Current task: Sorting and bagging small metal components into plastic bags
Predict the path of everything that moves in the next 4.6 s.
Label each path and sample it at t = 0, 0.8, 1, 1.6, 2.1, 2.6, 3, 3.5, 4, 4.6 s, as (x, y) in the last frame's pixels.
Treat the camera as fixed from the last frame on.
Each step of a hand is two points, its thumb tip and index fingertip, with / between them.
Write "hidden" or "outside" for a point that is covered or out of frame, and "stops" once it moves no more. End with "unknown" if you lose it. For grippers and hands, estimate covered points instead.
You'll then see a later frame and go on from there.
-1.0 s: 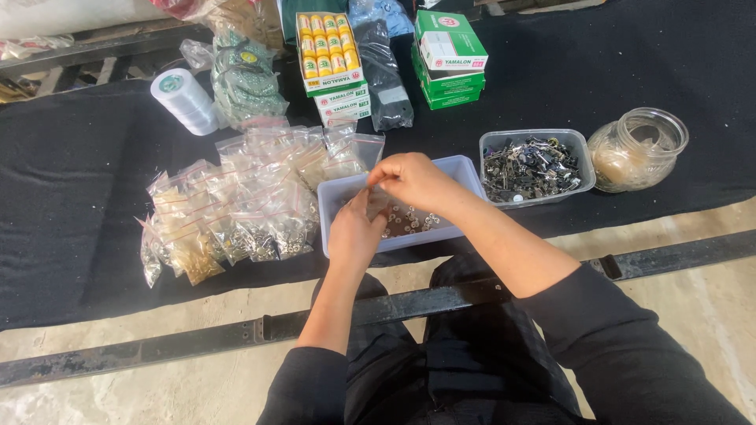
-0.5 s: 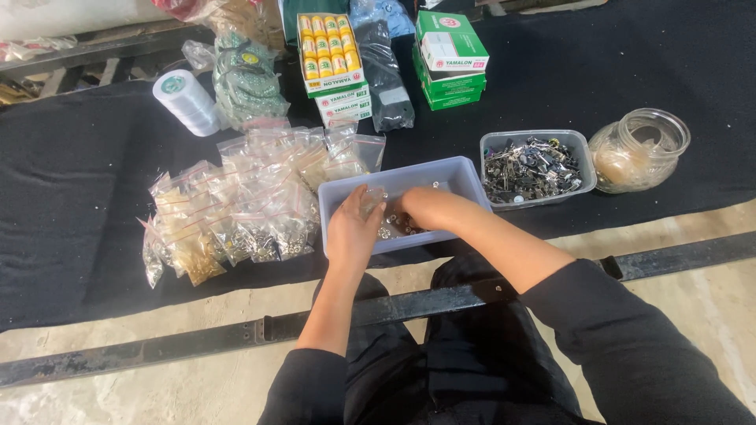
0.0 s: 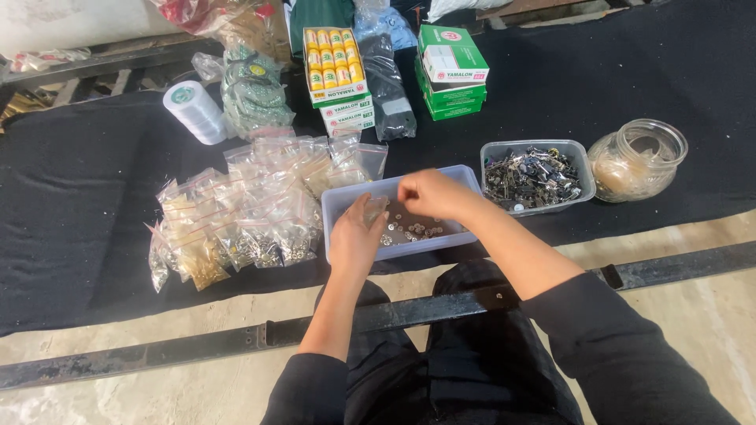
small clear zip bag with metal snaps: (374, 210) (375, 213) (376, 211) (363, 206) (366, 209) (376, 215) (384, 199) (389, 196) (413, 117) (368, 155)
left hand: (384, 216)/(366, 197) (386, 215)/(368, 197) (388, 216)/(368, 197) (345, 199)/(335, 178) (348, 200)/(335, 180) (363, 202)/(372, 185) (391, 214)/(390, 210) (373, 209)/(381, 209) (347, 214)/(350, 203) (355, 226)/(360, 216)
right hand: (409, 205)/(405, 205) (377, 199)/(378, 199) (377, 197)/(378, 199) (398, 213)/(389, 194) (379, 227)/(381, 211) (378, 235)/(377, 217) (389, 194)/(387, 192) (391, 191)/(385, 183) (428, 110)/(421, 111) (372, 141)/(373, 139)

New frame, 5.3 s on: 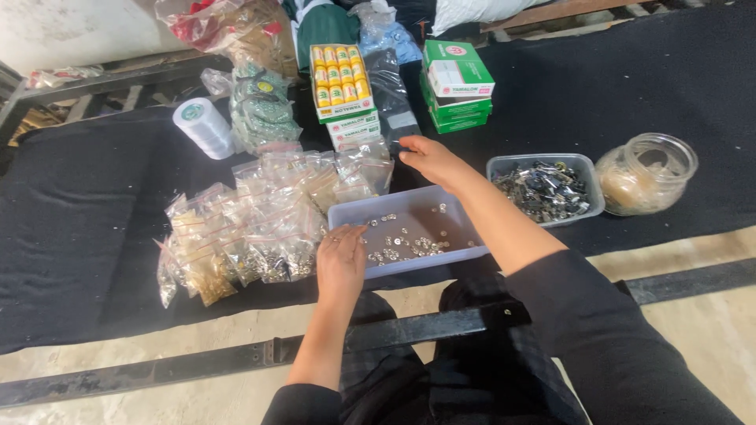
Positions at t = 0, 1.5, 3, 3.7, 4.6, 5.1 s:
small empty clear zip bag: hidden hidden (434, 293) (440, 298) (440, 320) (441, 328)
left hand: (357, 240)/(364, 230) (360, 239)/(365, 234) (437, 270)/(441, 260) (440, 286)/(450, 268) (440, 301)/(453, 308) (445, 320)/(451, 302)
right hand: (400, 155)/(400, 141) (659, 161)/(653, 144) (471, 273)/(470, 265) (446, 291)/(447, 286) (441, 309)/(443, 310) (448, 336)/(461, 342)

